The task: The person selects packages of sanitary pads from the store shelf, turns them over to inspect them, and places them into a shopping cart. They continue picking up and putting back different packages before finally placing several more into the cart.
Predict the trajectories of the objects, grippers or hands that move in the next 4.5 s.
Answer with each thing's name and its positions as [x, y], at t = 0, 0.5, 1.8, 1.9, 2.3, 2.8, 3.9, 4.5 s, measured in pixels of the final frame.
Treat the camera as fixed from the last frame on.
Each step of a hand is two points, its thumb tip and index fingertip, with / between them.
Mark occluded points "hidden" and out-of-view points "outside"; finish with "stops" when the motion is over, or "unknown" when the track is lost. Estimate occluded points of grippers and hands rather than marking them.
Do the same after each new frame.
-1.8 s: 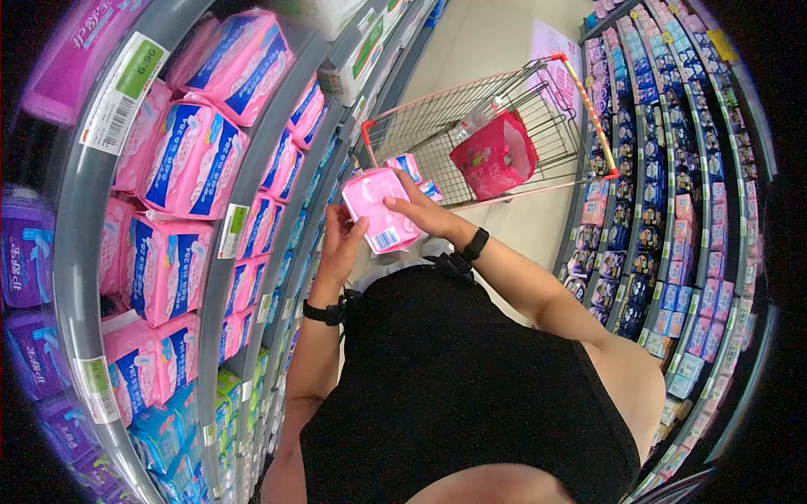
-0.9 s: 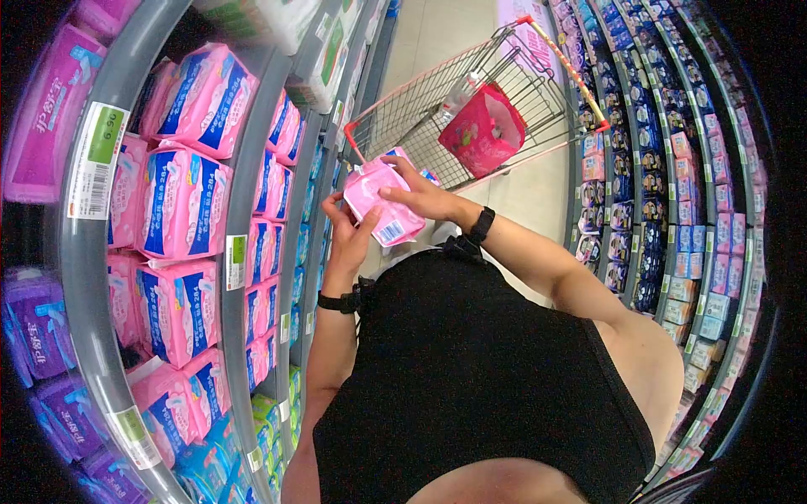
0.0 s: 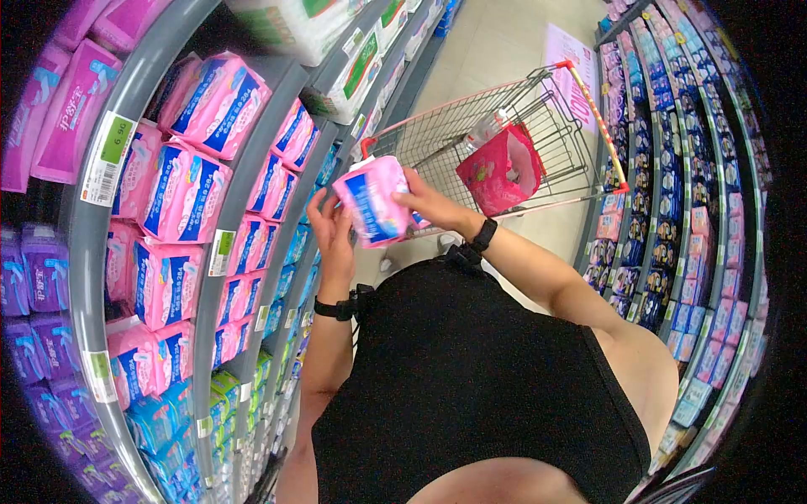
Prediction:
pink and blue sanitary pad pack: [375, 202] [398, 210] [466, 163] [472, 162] [407, 155] [398, 162] stops
left hand: [349, 207]/[328, 189] [418, 203]/[403, 188] [495, 207]/[489, 206] [493, 206]/[487, 205] [496, 204]/[489, 204] [486, 223]/[479, 223] [214, 349]/[200, 366] [129, 334]/[133, 407]
right hand: [391, 196]/[386, 172] [440, 174]/[422, 177] [498, 135]/[490, 141] [506, 131]/[496, 138] [496, 138]/[479, 148] [488, 146]/[479, 153] [428, 173]/[423, 179] [413, 200]/[410, 204]

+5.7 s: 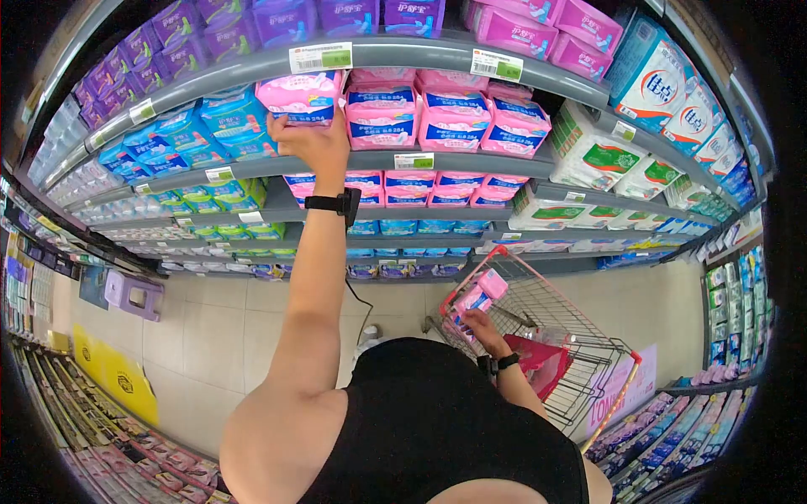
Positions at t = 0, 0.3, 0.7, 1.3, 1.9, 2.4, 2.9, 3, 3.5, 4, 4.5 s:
pink and blue sanitary pad pack: [300, 98] [296, 110] [420, 206] [476, 274] [471, 275] [471, 292] [470, 294] [472, 294] [478, 284] [474, 290] [466, 293]
left hand: [337, 105]/[285, 115] [336, 123]/[279, 134] [440, 250]/[383, 210] [468, 305]/[477, 260] [479, 288]/[452, 237] [480, 299]/[468, 251] [470, 288]/[456, 248] [471, 289]/[455, 247] [479, 274]/[469, 241] [479, 288]/[468, 248] [464, 277]/[458, 252]
right hand: [464, 318]/[462, 317] [462, 321]/[461, 319] [476, 305]/[471, 285] [482, 284]/[503, 254] [486, 289]/[499, 264] [495, 293]/[497, 268] [492, 288]/[500, 260] [496, 287]/[502, 261] [504, 280]/[502, 255] [500, 277]/[496, 258] [495, 281]/[489, 262]

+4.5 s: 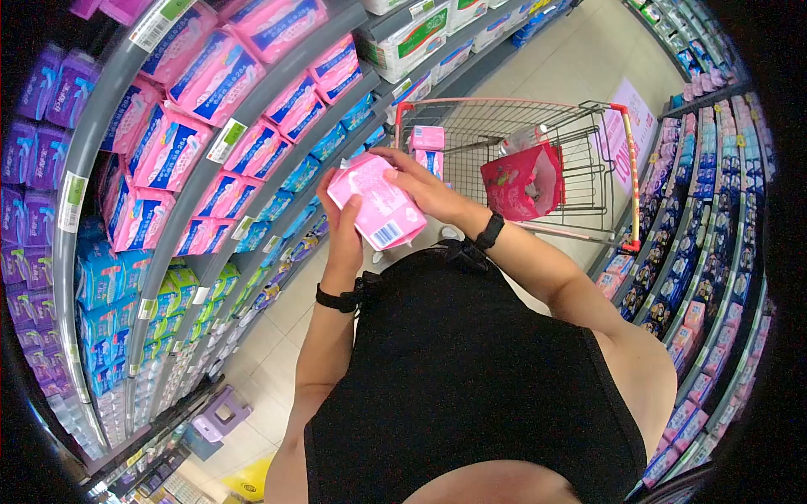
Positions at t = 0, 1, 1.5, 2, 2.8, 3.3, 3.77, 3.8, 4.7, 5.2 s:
pink and blue sanitary pad pack: [377, 202] [373, 197] [368, 203] [373, 204] [394, 195] [420, 189] [416, 186] [416, 186] [398, 199] [401, 202]
left hand: [354, 195]/[335, 172] [330, 191]/[357, 171] [318, 232]/[327, 152] [334, 260]/[324, 151] [334, 244]/[342, 144] [361, 235]/[368, 150] [363, 222]/[372, 152] [363, 222]/[371, 152] [340, 220]/[364, 159] [341, 221]/[364, 157]
right hand: [387, 171]/[370, 154] [409, 244]/[382, 151] [434, 246]/[382, 145] [446, 236]/[390, 132] [457, 220]/[392, 129] [475, 195]/[410, 126] [471, 184]/[409, 125] [470, 183]/[409, 126] [457, 200]/[403, 135] [455, 197]/[402, 141]

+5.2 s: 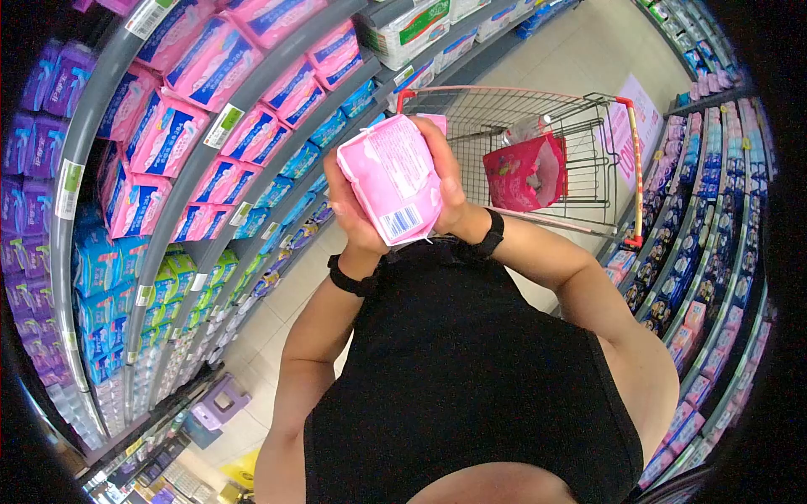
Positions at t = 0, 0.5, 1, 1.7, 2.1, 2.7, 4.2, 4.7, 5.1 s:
pink and blue sanitary pad pack: [390, 180] [363, 202] [396, 184] [500, 158] [425, 149] [437, 147] stops
pink and blue sanitary pad pack: hidden hidden hidden hidden hidden hidden [214, 15] [208, 27] [194, 39]
left hand: [333, 203]/[359, 140] [366, 196]/[348, 170] [383, 176]/[363, 158] [435, 180]/[433, 176] [463, 183]/[460, 179] [445, 176]/[445, 173] [222, 268]/[229, 265] [227, 262]/[231, 260] [243, 253]/[248, 251]
right hand: [450, 180]/[398, 123] [394, 218]/[384, 144] [424, 189]/[425, 148] [519, 151]/[508, 152] [493, 149]/[484, 155] [492, 144]/[485, 149] outside outside [197, 25]/[206, 7]

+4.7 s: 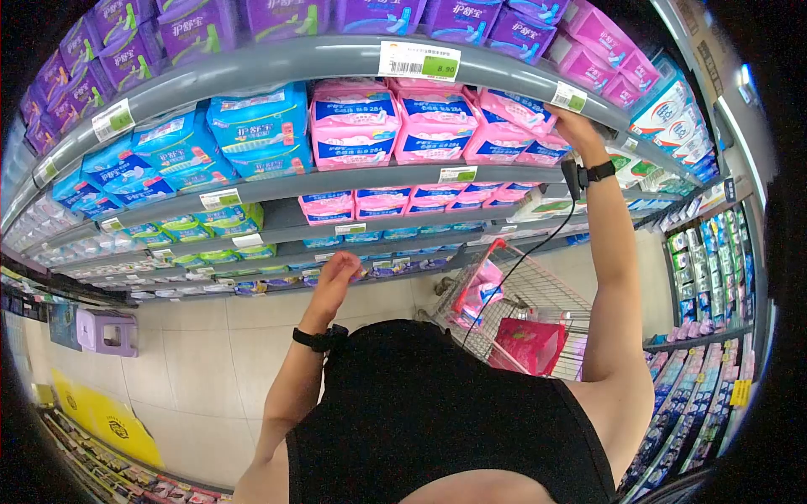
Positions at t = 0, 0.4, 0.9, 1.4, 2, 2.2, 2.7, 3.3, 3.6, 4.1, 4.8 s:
pink and blue sanitary pad pack: [514, 111] [522, 117] [531, 127] [517, 239] [510, 305] [527, 307] [532, 316] [564, 329] [574, 325] [578, 314] [561, 315]
left hand: [355, 263]/[358, 264] [370, 268]/[372, 269] [374, 272]/[376, 271] [407, 297]/[400, 267] [517, 311]/[514, 272] [529, 311]/[520, 276] [517, 293]/[507, 286] [577, 369]/[545, 296] [583, 365]/[553, 293] [587, 359]/[560, 281] [561, 369]/[553, 279]
right hand: [546, 104]/[541, 94] [543, 122]/[545, 113] [541, 154]/[560, 119] [541, 259]/[528, 236] [526, 299]/[506, 286] [528, 304]/[514, 287] [548, 360]/[537, 298] [579, 366]/[562, 295] [595, 361]/[573, 296] [576, 364]/[585, 287] [550, 354]/[563, 281]

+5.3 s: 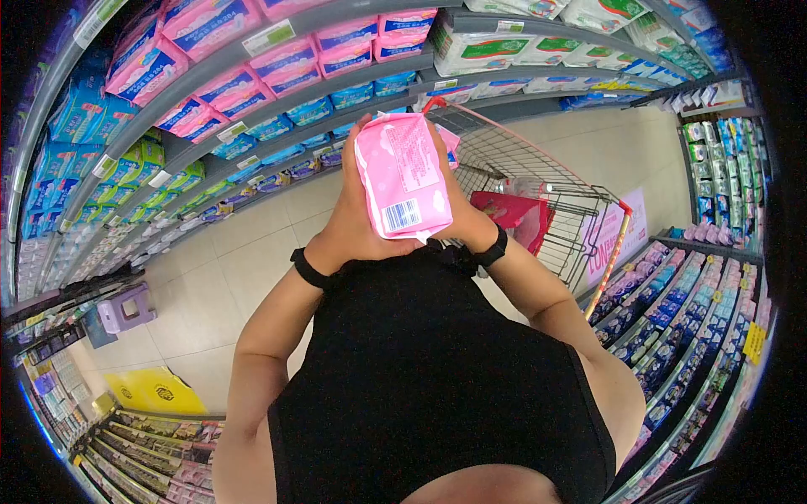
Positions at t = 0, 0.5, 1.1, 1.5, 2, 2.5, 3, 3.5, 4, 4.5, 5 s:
pink and blue sanitary pad pack: [403, 176] [402, 170] [448, 177] [493, 224] [486, 199] [460, 207] [449, 211] stops
left hand: [423, 244]/[360, 122] [411, 218]/[365, 119] [409, 183]/[409, 161] [379, 181]/[382, 169] [373, 185]/[374, 176] [370, 192]/[371, 184] [369, 198]/[369, 187] [353, 188]/[353, 176] [260, 190]/[262, 181] [233, 196]/[236, 194] [231, 186]/[234, 183]
right hand: [388, 231]/[408, 123] [388, 213]/[418, 123] [469, 169]/[457, 163] [502, 211]/[491, 213] [489, 184]/[480, 196] [470, 198]/[474, 192] [460, 198]/[457, 200] [364, 45]/[360, 26] outside outside outside

